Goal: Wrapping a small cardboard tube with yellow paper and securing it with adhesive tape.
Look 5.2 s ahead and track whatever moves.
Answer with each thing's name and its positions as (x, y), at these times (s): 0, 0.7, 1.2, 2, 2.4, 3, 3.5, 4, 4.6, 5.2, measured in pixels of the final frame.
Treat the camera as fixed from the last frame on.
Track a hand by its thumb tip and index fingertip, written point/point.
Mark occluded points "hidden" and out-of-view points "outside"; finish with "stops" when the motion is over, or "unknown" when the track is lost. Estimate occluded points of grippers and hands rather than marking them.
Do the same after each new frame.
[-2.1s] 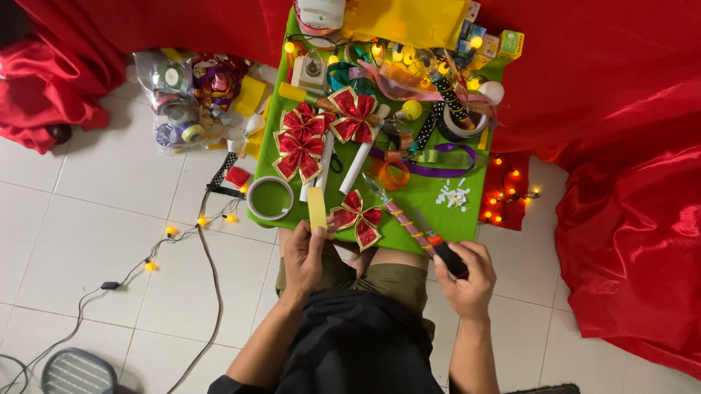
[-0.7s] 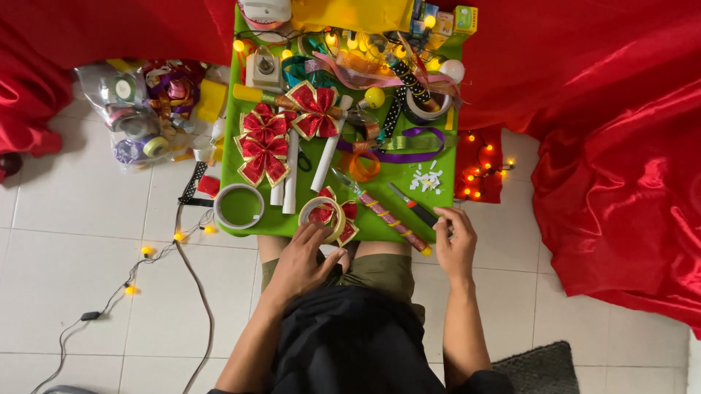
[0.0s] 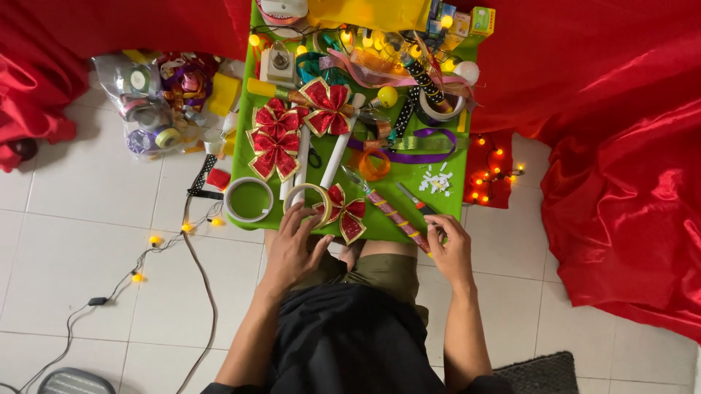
red bow with gold trim: (343, 212) (343, 212) (343, 212) (343, 213) (341, 212) (365, 229) (357, 228) (359, 232) stops
left hand: (335, 237)/(321, 219) (331, 234)/(319, 214) (348, 243)/(354, 231) (355, 235)/(348, 222) (320, 220)/(325, 217) (342, 236)/(346, 216) (346, 234)/(349, 221) (350, 239)/(353, 227) (349, 241)/(352, 230) (348, 243)/(350, 234)
right hand: (431, 227)/(424, 219) (368, 242)/(360, 237) (372, 251)/(363, 243) (381, 235)/(374, 231) (360, 225)/(351, 213) (397, 245)/(382, 229) (374, 250)/(377, 240) (374, 242)/(382, 237) stops

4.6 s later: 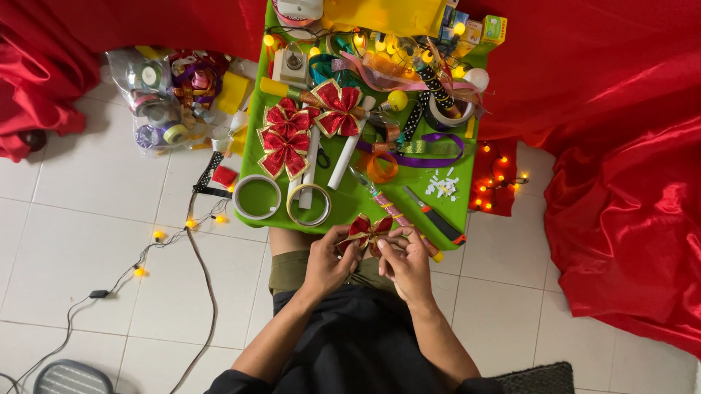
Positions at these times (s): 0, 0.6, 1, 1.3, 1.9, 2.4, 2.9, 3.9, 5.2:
red bow with gold trim: (367, 234) (367, 234) (369, 235) (369, 235) (369, 236) (368, 236) (367, 236) (364, 236) (460, 220)
left hand: (356, 242)/(359, 231) (354, 244)/(357, 234) (373, 250)/(362, 229) (372, 249)/(362, 231) (372, 247)/(363, 232) (362, 240)/(366, 234) (358, 232)/(368, 230) (353, 233)/(364, 233) (396, 224)/(402, 205)
right hand: (380, 243)/(390, 237) (382, 242)/(391, 237) (381, 243)/(390, 238) (381, 243)/(391, 238) (383, 243)/(392, 239) (380, 246)/(389, 241) (380, 246)/(389, 241) (380, 247)/(387, 240) (488, 241)/(481, 236)

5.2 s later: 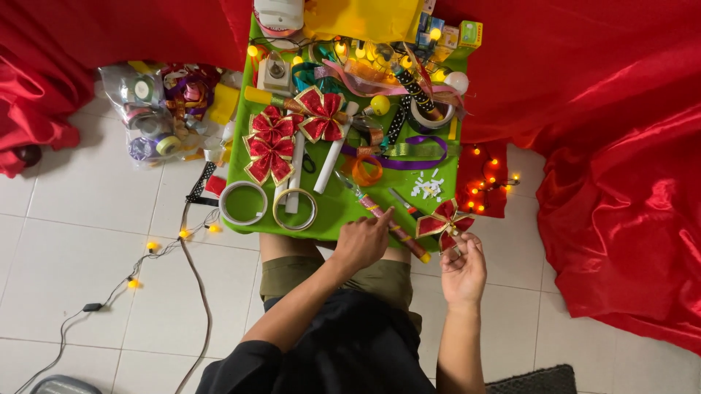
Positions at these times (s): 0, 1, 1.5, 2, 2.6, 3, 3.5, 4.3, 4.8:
red bow with gold trim: (447, 223) (397, 210) (375, 212) (367, 212) (370, 216) (376, 218) (377, 225) (354, 231) (347, 241)
ribbon-wrapped tube with bulb tip: (386, 220) (358, 211) (361, 213) (362, 214) (365, 217) (367, 219) (359, 215) (353, 247) (356, 251)
left hand: (383, 229)/(389, 210) (359, 246)/(368, 234) (357, 245)/(329, 209) (361, 244)/(338, 210) (360, 245)/(354, 222) (360, 248)/(353, 225) (358, 244)/(351, 219) (343, 248)/(356, 243) (341, 255)/(374, 250)
right hand: (474, 243)/(468, 238) (417, 237)/(413, 228) (382, 243)/(382, 235) (367, 255)/(368, 241) (354, 270)/(357, 252) (339, 280)/(352, 251) (340, 276)/(347, 245) (384, 280)/(395, 269) (370, 268)/(382, 231)

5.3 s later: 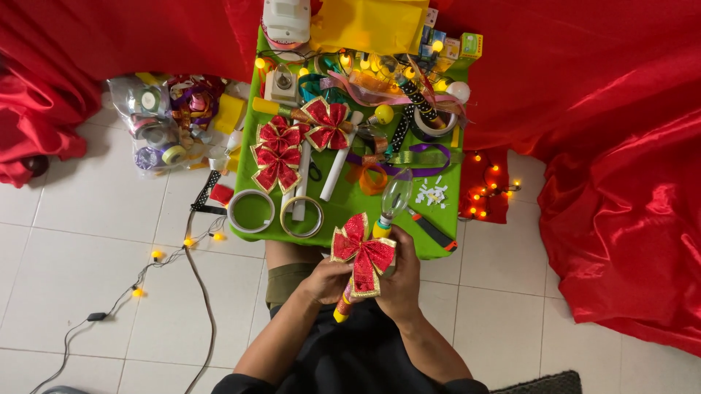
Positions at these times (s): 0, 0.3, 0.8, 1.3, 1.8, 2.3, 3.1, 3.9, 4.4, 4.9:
red bow with gold trim: (363, 251) (370, 250) (353, 224) (314, 132) (331, 17) (351, 10) outside (374, 150) (424, 125) (403, 118)
ribbon-wrapped tube with bulb tip: (366, 260) (370, 259) (344, 216) (304, 148) (328, 20) (354, 19) (348, 2) (378, 152) (423, 128) (414, 126)
left hand: (348, 268)/(364, 255) (356, 267)/(368, 252) (341, 238)/(347, 213) (311, 162)/(304, 139) (330, 41)/(340, 48) (347, 33)/(350, 34) (339, 12)/(345, 16) (382, 165)/(373, 155) (371, 206)/(377, 193) (358, 229)/(361, 225)
right hand: (353, 266)/(382, 229) (358, 263)/(386, 226) (374, 250)/(370, 242) (396, 224)/(393, 221) (396, 223)/(396, 217) (392, 226)/(393, 218) (394, 226)/(394, 218) (386, 191)/(400, 173) (430, 161)/(440, 150) (434, 149)/(437, 135)

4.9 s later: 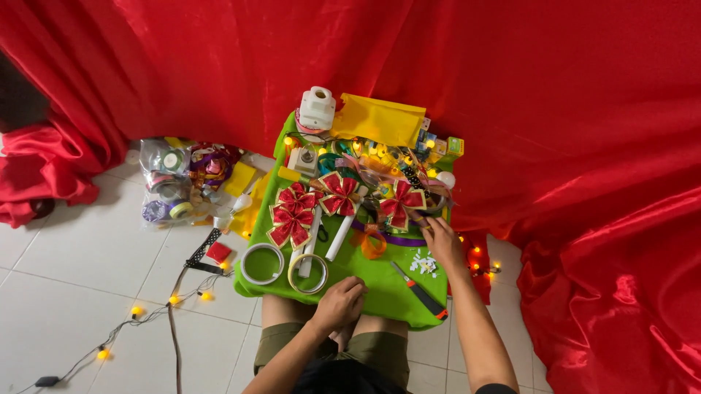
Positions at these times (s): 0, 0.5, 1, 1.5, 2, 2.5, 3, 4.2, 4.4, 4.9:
yellow paper sheet: (378, 121) (378, 121) (378, 121) (378, 121) (378, 121) (378, 121) (383, 126) (406, 298) (388, 296) (369, 300)
left hand: (359, 296)/(363, 291) (360, 296)/(364, 292) (371, 302)/(379, 323) (357, 300)/(355, 307) (365, 303)/(364, 297) (366, 306)/(363, 302) (364, 307)/(361, 304) (358, 290)/(360, 278) (328, 293)/(336, 271) (313, 283)/(308, 278)
right hand: (425, 231)/(427, 220) (421, 232)/(425, 220) (364, 348)/(372, 342) (390, 325)/(396, 313) (431, 150)/(427, 146) (403, 119)/(407, 133) (421, 108)/(424, 116) (462, 286)/(466, 285) (452, 289)/(455, 289) (422, 305)/(420, 297)

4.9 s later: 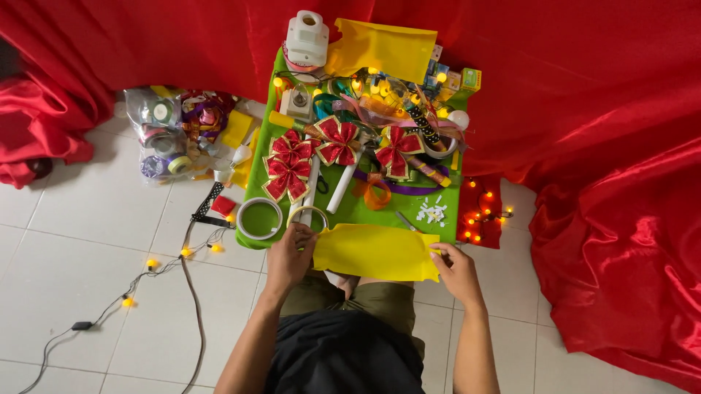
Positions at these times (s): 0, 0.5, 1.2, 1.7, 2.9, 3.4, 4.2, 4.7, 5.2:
yellowish tape roll: (308, 223) (308, 223) (308, 223) (308, 223) (308, 223) (308, 223) (308, 229) (263, 219) (264, 222)
white tube: (346, 177) (346, 177) (348, 173) (347, 174) (294, 226) (375, 279) (440, 235) stops
left hand: (316, 238)/(311, 233) (335, 209)/(336, 204) (333, 199)/(335, 194) (332, 205)/(331, 197) (246, 222)/(240, 206) (343, 280)/(344, 259) (306, 259)/(313, 245) (262, 238)/(271, 238) (264, 243)/(272, 243)
right hand: (433, 255)/(431, 247) (429, 257)/(431, 251) (424, 260)/(424, 251) (425, 259)/(426, 250) (420, 256)/(425, 243) (399, 307)/(393, 294) (438, 262)/(431, 252) stops

